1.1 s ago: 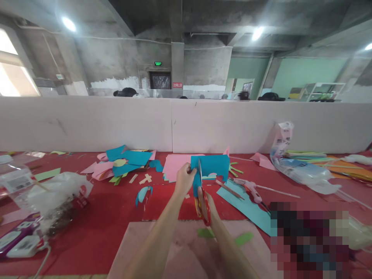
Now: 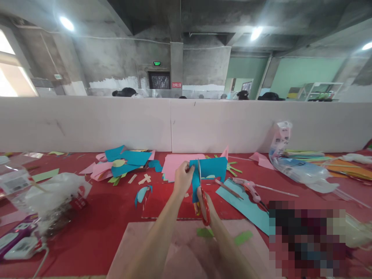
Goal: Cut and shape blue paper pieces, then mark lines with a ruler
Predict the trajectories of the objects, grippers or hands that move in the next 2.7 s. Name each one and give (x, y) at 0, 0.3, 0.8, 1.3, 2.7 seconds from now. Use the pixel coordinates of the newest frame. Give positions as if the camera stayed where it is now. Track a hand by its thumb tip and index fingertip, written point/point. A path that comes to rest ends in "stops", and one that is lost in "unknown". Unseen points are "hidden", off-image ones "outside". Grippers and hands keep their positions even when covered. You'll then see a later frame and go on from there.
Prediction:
red and yellow scissors: hidden hidden (201, 197) (201, 196) (194, 174)
blue paper sheet with cutouts: (212, 168) (211, 168) (212, 169) (213, 168) (241, 196)
blue paper strip: hidden hidden hidden (194, 182) (187, 197)
left hand: (194, 166)/(192, 170) (193, 166)/(193, 170) (193, 166)/(191, 171) (193, 166)/(190, 171) (181, 183)/(180, 188)

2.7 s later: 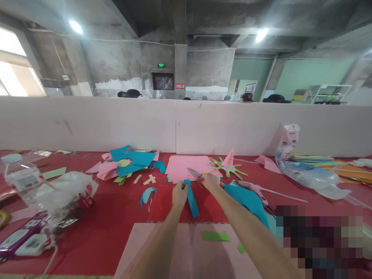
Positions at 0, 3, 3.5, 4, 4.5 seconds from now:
blue paper sheet with cutouts: (246, 199) hidden (204, 160) (204, 163) (204, 166)

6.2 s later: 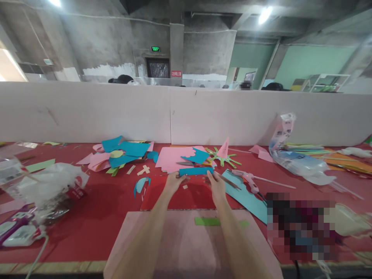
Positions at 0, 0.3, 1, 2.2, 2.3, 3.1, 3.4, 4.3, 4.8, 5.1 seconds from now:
left hand: (189, 174)/(187, 175) (191, 173)/(189, 173) (191, 173)/(192, 179) (168, 164)/(170, 170) (165, 164)/(169, 172) (189, 173)/(190, 180) (190, 173)/(192, 182) (186, 170)/(186, 178) (186, 169)/(186, 180) (187, 173)/(186, 176)
right hand: (207, 172)/(207, 173) (205, 172)/(205, 174) (200, 173)/(197, 176) (206, 171)/(203, 173) (206, 171)/(203, 174) (200, 172)/(198, 176) stops

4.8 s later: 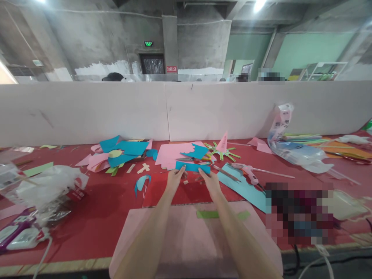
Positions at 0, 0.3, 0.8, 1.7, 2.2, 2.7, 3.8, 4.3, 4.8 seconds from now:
blue paper strip: (193, 167) (194, 167) (194, 167) (193, 165) (189, 168) (192, 168) (195, 169) (196, 177) (196, 175)
left hand: (186, 165)/(187, 175) (187, 168)/(186, 172) (188, 169)/(186, 171) (186, 167)/(186, 169) (184, 165)/(182, 162) (185, 168)/(182, 161) (181, 164)/(182, 168) (192, 174)/(192, 177) (192, 173)/(191, 177)
right hand: (199, 169)/(197, 172) (200, 168)/(198, 171) (200, 168)/(198, 171) (203, 168)/(203, 167) (204, 172)/(204, 172) (213, 162)/(203, 165) (210, 165)/(210, 167) (208, 165)/(206, 167) (202, 167)/(203, 167)

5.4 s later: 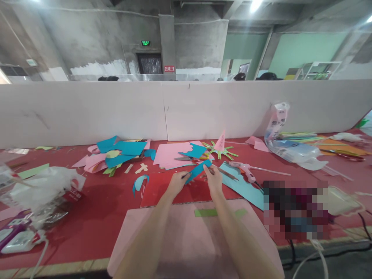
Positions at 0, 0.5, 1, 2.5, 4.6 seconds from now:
thin metal ruler: (228, 174) (228, 174) (228, 174) (224, 172) (203, 177)
left hand: (191, 173)/(193, 179) (190, 172)/(190, 166) (191, 172)/(191, 166) (191, 174)/(189, 177) (184, 166)/(185, 169)

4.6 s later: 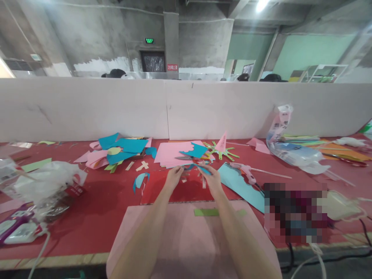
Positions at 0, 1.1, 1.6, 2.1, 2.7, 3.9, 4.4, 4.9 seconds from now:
blue paper strip: (198, 167) (197, 169) (197, 166) (195, 183) stops
thin metal ruler: (204, 177) (206, 178) (219, 169) (220, 168) (212, 167) (205, 171) (207, 171) (213, 170)
left hand: (185, 165)/(186, 168) (185, 172)/(183, 159) (186, 169)/(186, 171) (182, 175)/(184, 177) (184, 179)/(184, 179) (165, 168)/(162, 160) (193, 190)/(193, 181) (191, 187)/(192, 181)
right hand: (200, 169)/(199, 169) (199, 173)/(198, 169) (219, 166)/(221, 162) (226, 163)/(221, 160) (213, 162)/(209, 164) (200, 168)/(199, 165) (201, 167)/(200, 163) (211, 165)/(211, 161)

